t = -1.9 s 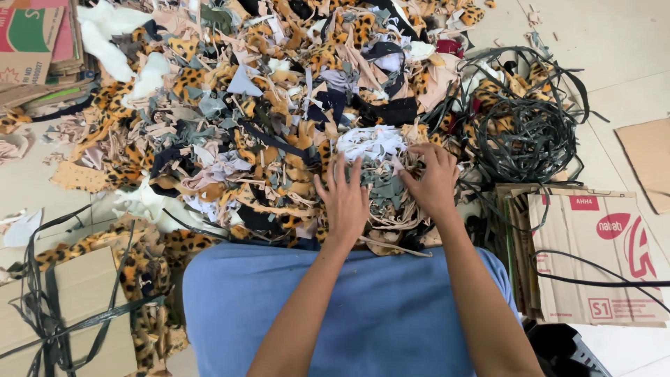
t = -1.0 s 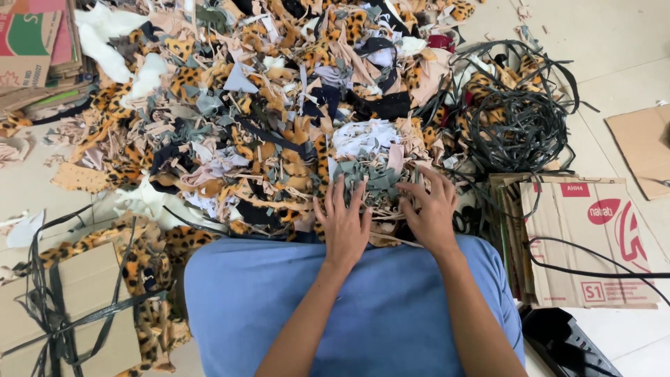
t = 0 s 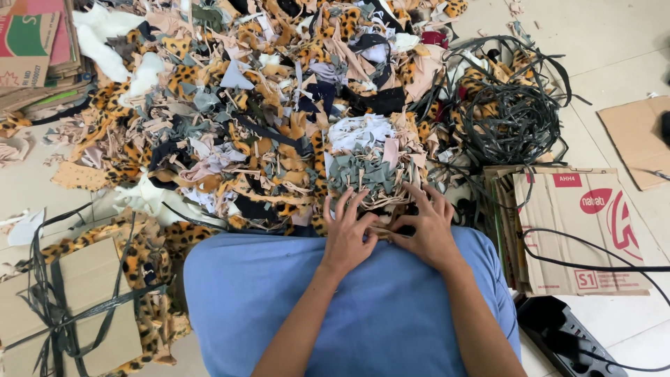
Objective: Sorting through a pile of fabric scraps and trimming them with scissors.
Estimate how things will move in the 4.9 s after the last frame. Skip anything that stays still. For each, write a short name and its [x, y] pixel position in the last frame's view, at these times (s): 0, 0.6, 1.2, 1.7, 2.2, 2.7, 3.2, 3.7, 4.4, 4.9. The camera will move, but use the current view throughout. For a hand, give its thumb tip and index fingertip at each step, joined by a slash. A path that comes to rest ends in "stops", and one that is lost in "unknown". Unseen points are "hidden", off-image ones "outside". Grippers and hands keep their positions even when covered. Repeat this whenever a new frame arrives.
pale lavender fabric scrap: [228, 156] [228, 156] [228, 156] [228, 156] [230, 151] [247, 149] [245, 155] [283, 161] [376, 188] [399, 206]
pink fabric strip: [205, 168] [205, 168] [205, 168] hidden hidden hidden [224, 144] [265, 156] [347, 191] [379, 211]
thin beige fabric strip: [385, 230] [382, 205] [370, 207] [381, 203] [381, 203] [381, 203] [381, 203] hidden hidden hidden
left hand: [368, 229]/[373, 224] [376, 219]/[373, 203] [354, 201]/[352, 196] [254, 166]/[234, 148] [227, 160]/[224, 151] [237, 156]/[236, 144] [240, 161]/[244, 148] [290, 183]/[245, 130] [348, 213]/[352, 176] [376, 223]/[383, 211]
right hand: [391, 233]/[395, 231] [394, 206]/[393, 199] [383, 203]/[380, 195] [280, 175]/[269, 158] [278, 170]/[275, 163] [284, 175]/[278, 168] [284, 160]/[275, 156] [288, 148]/[284, 134] [379, 187]/[375, 169] [415, 202]/[424, 189]

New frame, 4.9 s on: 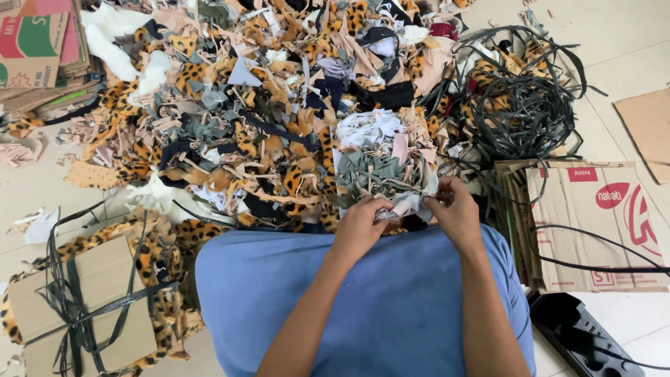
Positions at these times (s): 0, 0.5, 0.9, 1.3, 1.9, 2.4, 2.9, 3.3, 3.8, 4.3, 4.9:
pale lavender fabric scrap: [409, 204] [412, 204] [415, 205] [415, 202] [413, 199] [410, 201] [399, 205] [394, 205] [384, 205] [426, 197] [396, 208]
pink fabric strip: [389, 209] [398, 218] [401, 213] [403, 212] [400, 213] [393, 214] [351, 188] [347, 174] [350, 173] [363, 188] [286, 168]
left hand: [387, 222]/[394, 210] [394, 208]/[397, 211] [398, 219]/[396, 206] [397, 217]/[397, 210] [393, 205]/[394, 202] [385, 202]/[388, 200] [330, 174]/[331, 169] [320, 153]/[321, 152] [335, 161]/[340, 160] [357, 179]/[370, 169] [383, 220]/[383, 191]
right hand: [426, 200]/[435, 187] [434, 189]/[436, 179] [424, 201]/[428, 180] [426, 196]/[427, 178] [422, 183]/[423, 177] [416, 193]/[415, 187] [423, 196]/[414, 183] [405, 203]/[402, 191] [365, 213]/[370, 177] [368, 189]/[363, 177] [411, 221]/[409, 204]

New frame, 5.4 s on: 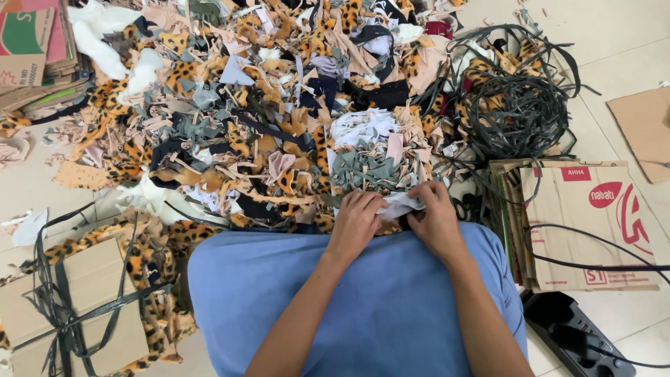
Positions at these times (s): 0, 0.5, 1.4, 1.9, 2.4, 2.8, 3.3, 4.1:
pale lavender fabric scrap: [398, 205] [398, 203] [387, 195] stops
left hand: [381, 215]/[385, 206] [380, 212]/[389, 201] [377, 186]/[382, 174] [368, 162]/[357, 142] [306, 130]/[304, 118] [278, 119]/[276, 109] [283, 98]/[283, 86] [290, 90]/[285, 80]
right hand: [411, 215]/[411, 197] [409, 214]/[406, 195] [408, 171]/[405, 156] [379, 158]/[380, 136] [348, 134]/[343, 127] [315, 71]/[310, 51] [318, 72]/[318, 71] [327, 70]/[325, 59]

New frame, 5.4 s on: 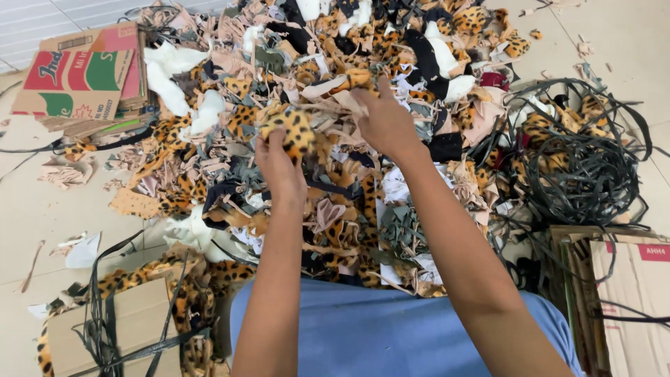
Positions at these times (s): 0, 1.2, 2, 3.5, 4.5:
leopard-print fabric piece: [287, 130] [420, 217] [412, 182] stops
left hand: [286, 128]/[270, 127] [407, 218]/[394, 211] [394, 172]/[379, 165] [346, 149]/[335, 142] [338, 192]/[334, 181]
right hand: [363, 121]/[349, 98] [437, 223]/[442, 197] [435, 186]/[441, 178] [365, 116]/[350, 112] [377, 127]/[372, 114]

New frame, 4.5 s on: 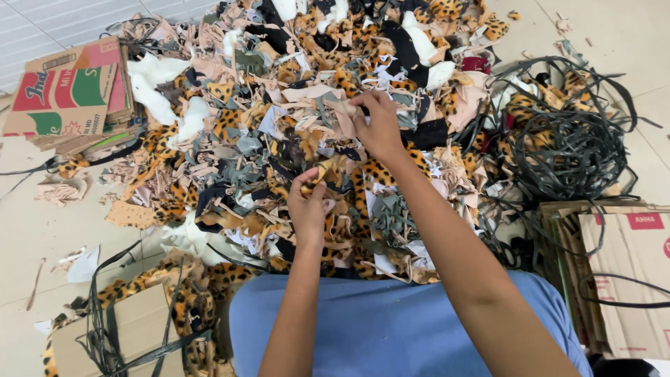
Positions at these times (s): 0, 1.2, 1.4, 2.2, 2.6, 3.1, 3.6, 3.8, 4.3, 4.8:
leopard-print fabric piece: [317, 174] [410, 218] [421, 218] [428, 229] [419, 203] [413, 198] [413, 200] [413, 201] [422, 206] [422, 206]
left hand: [324, 183]/[320, 172] [404, 205]/[393, 206] [414, 214]/[406, 208] [399, 213]/[395, 200] [383, 190]/[376, 186] [369, 187]/[365, 182] [373, 187]/[369, 185] [369, 189]/[365, 184] [393, 207]/[398, 182] [340, 215]/[331, 195]
right hand: [359, 116]/[352, 103] [413, 238]/[435, 228] [418, 225]/[429, 213] [424, 221]/[430, 205] [429, 199]/[435, 181] [419, 198]/[434, 185] [424, 192]/[434, 184] [421, 195]/[433, 187] [414, 202]/[411, 179] [356, 193]/[352, 179]

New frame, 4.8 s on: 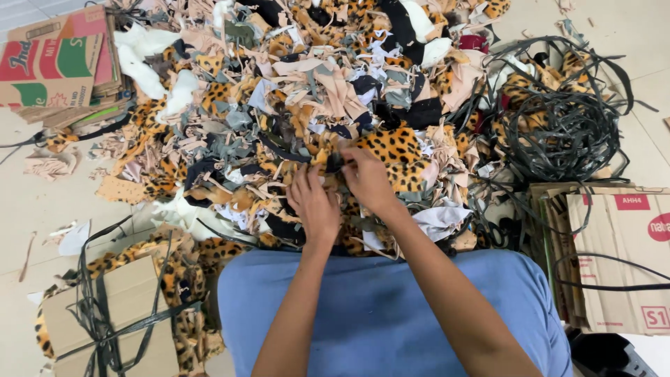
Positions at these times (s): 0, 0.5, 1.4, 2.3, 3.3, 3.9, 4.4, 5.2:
small leopard-print scrap: [323, 156] [322, 156] [338, 156] [387, 177] [392, 193] [389, 196] [396, 205] [396, 205]
leopard-print scrap with clinging bits: hidden hidden hidden hidden hidden hidden [395, 71] [380, 37]
left hand: [329, 189]/[319, 167] [311, 192]/[300, 170] [329, 176]/[331, 171] [378, 194]/[373, 194] [380, 188]/[370, 190] [380, 189]/[363, 184] [340, 159]/[330, 155] [325, 141]/[322, 139]
right hand: [345, 167]/[341, 152] [332, 152]/[331, 159] [343, 156]/[345, 162] [393, 171]/[402, 147] [409, 200]/[422, 193] [407, 200]/[413, 193] [402, 76]/[400, 64] [377, 71]/[392, 60]

